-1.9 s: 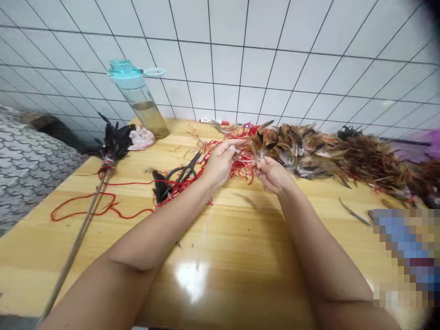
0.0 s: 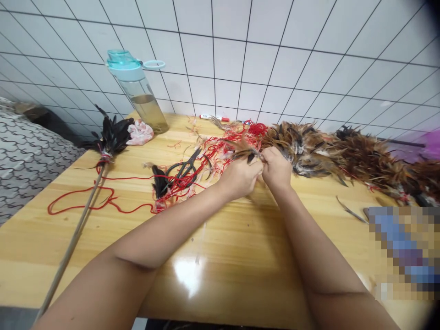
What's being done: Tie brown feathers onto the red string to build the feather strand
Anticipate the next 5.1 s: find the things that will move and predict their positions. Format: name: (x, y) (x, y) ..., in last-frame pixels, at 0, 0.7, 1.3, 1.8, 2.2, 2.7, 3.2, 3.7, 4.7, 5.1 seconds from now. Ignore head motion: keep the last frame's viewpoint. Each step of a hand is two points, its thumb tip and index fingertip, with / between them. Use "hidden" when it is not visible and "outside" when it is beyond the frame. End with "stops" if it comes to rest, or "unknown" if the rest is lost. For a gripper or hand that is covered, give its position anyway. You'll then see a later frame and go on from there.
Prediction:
small bunch of brown feathers: (245, 151) (248, 142) (261, 143) (246, 150) (233, 157) (255, 143) (252, 144) stops
left hand: (257, 171)/(257, 176) (241, 153)/(243, 157) (252, 160)/(250, 165) (255, 165)/(253, 169) unknown
right hand: (264, 157)/(258, 160) (251, 153)/(254, 165) (252, 158)/(262, 161) (254, 163)/(252, 168) (244, 162)/(248, 172) (246, 161)/(250, 160) (244, 162)/(247, 160) (243, 163)/(248, 162) stops

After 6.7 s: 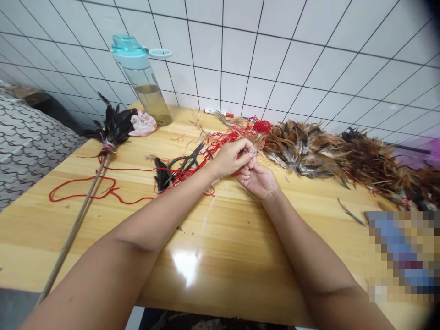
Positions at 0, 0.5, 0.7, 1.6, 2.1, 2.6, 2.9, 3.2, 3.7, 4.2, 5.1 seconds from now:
small bunch of brown feathers: (258, 144) (259, 144) (259, 145) (260, 147) (259, 153) (260, 155) (262, 155) (251, 153) (246, 165) stops
left hand: (251, 156)/(252, 155) (249, 154)/(254, 153) (250, 155)/(253, 155) (249, 154)/(255, 155) (247, 157)/(250, 156) (247, 161)/(249, 159) (244, 157)/(248, 155) (237, 156)/(244, 157) (244, 163)/(249, 165) (245, 162)/(248, 161) (241, 160)/(243, 162)
right hand: (249, 157)/(253, 165) (251, 156)/(254, 163) (252, 156)/(257, 164) (248, 159)/(255, 166) (247, 158)/(248, 166) (243, 162)/(243, 167) (235, 165)/(238, 172) (248, 157)/(249, 164) (250, 166)/(247, 163) (250, 165)/(248, 164) (252, 166)/(250, 169)

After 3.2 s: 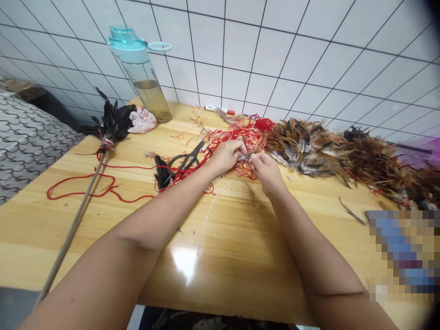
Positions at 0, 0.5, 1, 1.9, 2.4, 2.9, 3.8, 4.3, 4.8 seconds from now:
small bunch of brown feathers: (253, 151) (248, 163) (248, 163) (246, 163) (255, 177) (253, 177) (266, 167) (273, 167) (267, 175)
left hand: (239, 154)/(245, 156) (245, 161)/(251, 164) (246, 160)/(249, 160) (242, 158)/(244, 161) (239, 160)/(244, 162) (247, 153)/(249, 154) (262, 155)/(256, 156) (261, 155)/(254, 157) (257, 160)/(268, 157)
right hand: (249, 156)/(251, 162) (252, 164)/(248, 161) (252, 163)/(250, 162) (253, 165)/(251, 167) (257, 168)/(253, 171) (256, 163)/(255, 163) (266, 156)/(260, 158) (273, 155)/(268, 159) unknown

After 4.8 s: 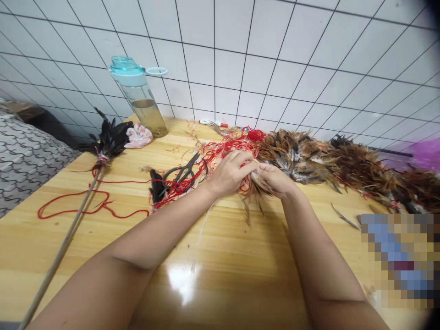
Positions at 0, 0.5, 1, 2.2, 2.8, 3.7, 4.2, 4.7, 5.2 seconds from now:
small bunch of brown feathers: (258, 184) (245, 148) (250, 151) (280, 167) (272, 180) (262, 205) (258, 205) (257, 202) (283, 176)
left hand: (249, 170)/(258, 167) (254, 166)/(250, 162) (250, 169)/(248, 163) (277, 192)/(273, 187) (260, 186)/(259, 192) (268, 188)/(264, 194) (262, 185)/(257, 192) (261, 184)/(255, 191) (267, 181)/(264, 186)

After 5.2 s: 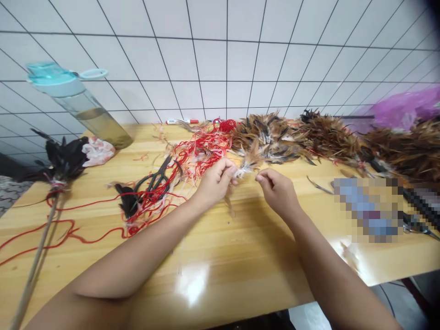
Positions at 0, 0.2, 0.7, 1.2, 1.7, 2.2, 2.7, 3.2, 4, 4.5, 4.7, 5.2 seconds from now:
small bunch of brown feathers: (249, 160) (253, 162) (242, 168) (239, 169) (296, 175) (305, 191) stops
small grey-brown feather: hidden hidden hidden hidden hidden hidden hidden (246, 166) (231, 172) (244, 166) (245, 166) (241, 168)
thin light-brown feather: (229, 204) (229, 204) (229, 204) (229, 204) (229, 204) (229, 204) (229, 204) (229, 204) (229, 204) (229, 204) (229, 204) (231, 190)
left hand: (237, 169)/(236, 174) (241, 176)/(241, 182) (247, 181)/(246, 183) (247, 180)/(243, 178) (237, 173)/(235, 172) (235, 175)/(233, 172) (231, 173)/(232, 171) (246, 174)/(242, 170) (236, 166)/(226, 171) (232, 177)/(231, 176) (226, 199)/(232, 199) (230, 187)/(231, 190)
right hand: (258, 177)/(256, 182) (251, 179)/(249, 183) (247, 183)/(248, 186) (243, 187)/(242, 187) (304, 188)/(305, 193) (325, 199)/(331, 197) (327, 190)/(326, 191) (252, 167)/(252, 170) (232, 181)/(232, 182) (240, 174)/(239, 178) (242, 173)/(241, 177) (240, 176)/(238, 180)

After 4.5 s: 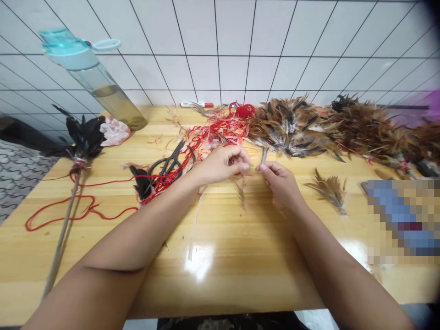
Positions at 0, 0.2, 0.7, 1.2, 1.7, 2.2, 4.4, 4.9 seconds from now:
small grey-brown feather: (263, 157) (264, 157) (259, 159) (256, 160) (259, 158) (262, 157) (295, 151) (292, 149)
thin light-brown feather: (241, 192) (241, 192) (248, 182) (245, 174) (245, 175) (244, 177) hidden hidden
left hand: (250, 169)/(248, 167) (240, 191)/(246, 191) (245, 179)/(246, 182) (240, 168)/(243, 171) (248, 171)/(246, 174) (247, 159)/(247, 162) (257, 169)/(259, 173) unknown
right hand: (258, 165)/(256, 170) (261, 164)/(258, 169) (257, 168)/(254, 172) (254, 169)/(251, 172) (250, 173)/(248, 174) (258, 166)/(256, 170) (301, 149)/(293, 154) (293, 153)/(287, 158)

